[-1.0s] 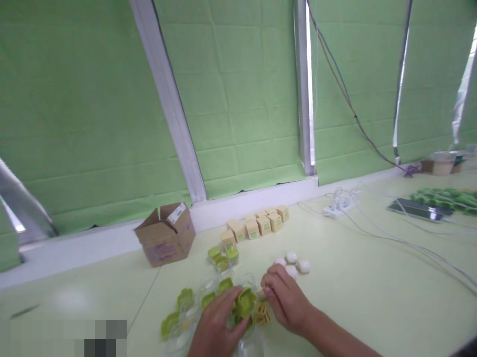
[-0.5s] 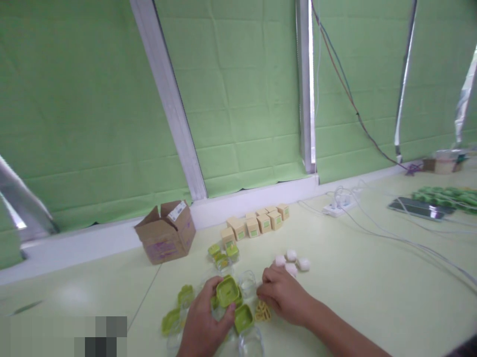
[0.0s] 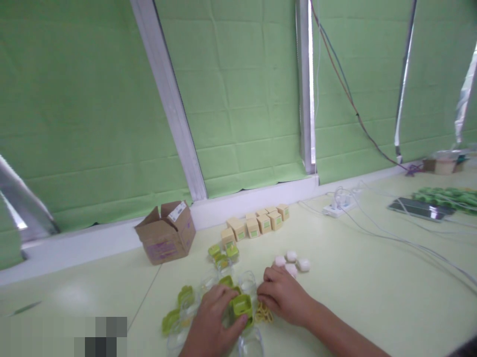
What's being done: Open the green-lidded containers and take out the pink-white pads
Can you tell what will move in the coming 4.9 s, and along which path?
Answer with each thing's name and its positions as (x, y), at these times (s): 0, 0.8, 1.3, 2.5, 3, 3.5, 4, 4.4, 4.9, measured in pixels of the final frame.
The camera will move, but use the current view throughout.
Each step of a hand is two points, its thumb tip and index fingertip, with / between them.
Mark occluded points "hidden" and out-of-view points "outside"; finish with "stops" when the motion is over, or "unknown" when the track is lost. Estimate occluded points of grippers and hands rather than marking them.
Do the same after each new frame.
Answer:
green container lid: (241, 306) (236, 300) (234, 305) (232, 303) (231, 305) hidden hidden hidden hidden
green container lid: (232, 252) (232, 252) (232, 252) hidden (237, 255) (250, 300) stops
clear plastic container base: (233, 262) (233, 262) (233, 262) hidden (235, 265) (240, 311) (243, 318) (240, 315) (241, 311)
yellow ring pin: hidden hidden hidden hidden (241, 250) (257, 290) (256, 293) stops
left hand: (241, 316)/(240, 298) (234, 315)/(233, 293) (237, 317)/(232, 292) (236, 313)/(230, 293) (230, 310)/(225, 286) (248, 321)/(242, 290) (246, 319)/(241, 291) (250, 324)/(242, 288) (251, 321)/(243, 286)
right hand: (260, 297)/(262, 299) (260, 298)/(261, 300) (258, 294)/(255, 290) unknown

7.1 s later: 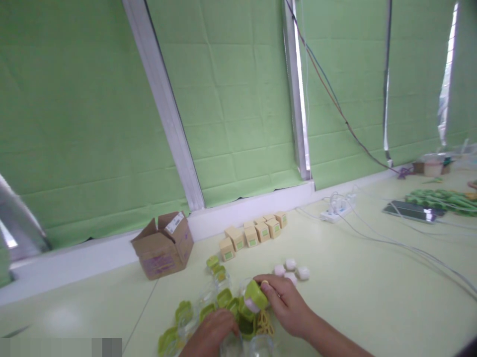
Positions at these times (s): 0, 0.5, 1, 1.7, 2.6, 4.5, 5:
green container lid: (256, 295) (253, 312) (250, 312) (252, 310) (239, 321) (241, 314) (240, 314)
pink-white pad: (251, 305) (250, 325) (244, 321) (242, 317) (248, 317) (251, 311) (250, 310)
left hand: outside/(240, 341) (233, 333)/(234, 305) (251, 333)/(242, 301) (247, 330)/(245, 304) (248, 330)/(243, 301) (246, 332)/(242, 295) (251, 327)/(241, 297)
right hand: (263, 283)/(251, 285) (254, 294)/(249, 312) (256, 297)/(246, 297) (247, 342)/(241, 301) (247, 345)/(236, 304) (245, 337)/(240, 303) (246, 331)/(239, 304)

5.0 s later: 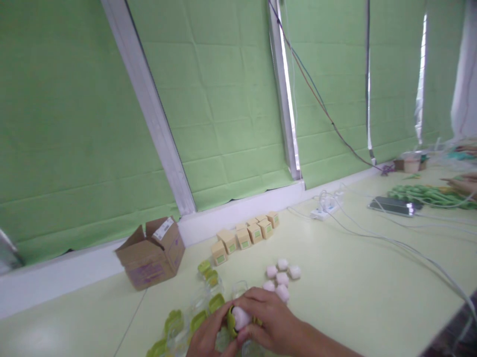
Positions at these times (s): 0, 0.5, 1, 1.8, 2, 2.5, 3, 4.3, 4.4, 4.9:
pink-white pad: (241, 317) (253, 282) (256, 277) (255, 286) stops
left hand: (242, 334)/(233, 303) (236, 330)/(226, 303) (237, 330)/(227, 303) (236, 331)/(228, 303) (235, 329)/(227, 301) (244, 336)/(237, 309) (246, 338)/(240, 311) stops
right hand: (237, 339)/(230, 312) (253, 293)/(250, 274) (263, 284)/(254, 277) (259, 283)/(256, 286) (258, 281)/(256, 285) (244, 323)/(242, 324) (244, 322)/(244, 326) stops

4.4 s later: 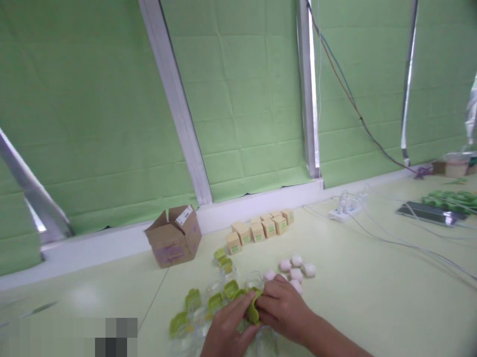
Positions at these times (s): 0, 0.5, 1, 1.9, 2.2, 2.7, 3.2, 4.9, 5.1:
green container lid: (253, 307) (253, 308) (252, 306) (249, 319) (250, 330) (241, 333) (238, 334) hidden hidden
yellow ring pin: hidden hidden hidden (266, 291) (266, 292) (266, 304) (266, 312) hidden hidden
left hand: (258, 320)/(256, 295) (257, 320)/(255, 294) (260, 322)/(254, 293) (243, 333)/(246, 301) (239, 348)/(251, 315) (231, 348)/(240, 319) (234, 353)/(237, 325) unknown
right hand: (254, 307)/(259, 311) (256, 308)/(260, 311) (258, 307)/(256, 306) (269, 281)/(266, 291) (269, 283)/(270, 295) (268, 293)/(272, 303) (267, 304)/(271, 305) (263, 308)/(264, 305) (263, 309)/(263, 305)

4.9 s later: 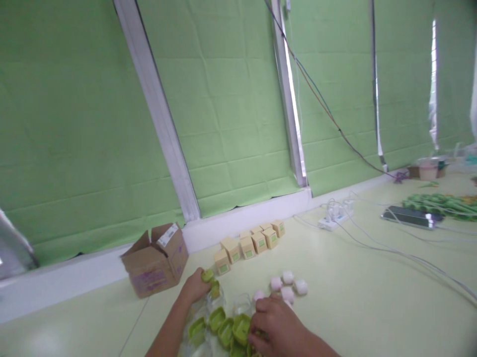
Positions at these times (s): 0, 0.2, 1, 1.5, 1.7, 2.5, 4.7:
green container lid: hidden hidden (231, 319) (244, 344) (241, 345) (243, 348) (254, 311)
clear plastic container base: hidden hidden (231, 335) (239, 356) outside outside outside
pink-white pad: hidden hidden hidden hidden hidden outside (251, 318)
right hand: (253, 341)/(254, 337) (254, 343)/(253, 338) (251, 328)/(255, 329) (251, 331)/(254, 340) (251, 331)/(255, 339) (250, 328)/(251, 339) (262, 293)/(265, 308)

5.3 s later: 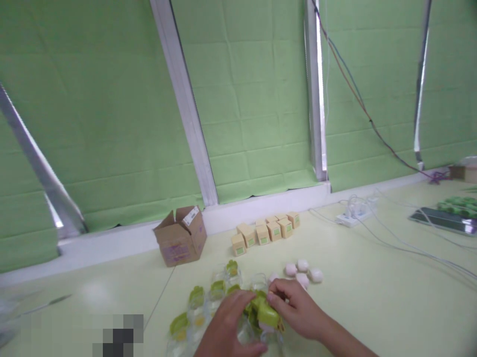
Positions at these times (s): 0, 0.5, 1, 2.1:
green container lid: (268, 314) (270, 312) (257, 301) (253, 307)
pink-white pad: (267, 327) (268, 328) (258, 313) (263, 314)
left hand: (255, 350)/(256, 297) (259, 331)/(278, 311) (258, 326)/(257, 291) (259, 312)/(263, 300)
right hand: (268, 295)/(275, 307) (265, 292)/(266, 305) (263, 329)/(258, 299) (260, 334)/(252, 304)

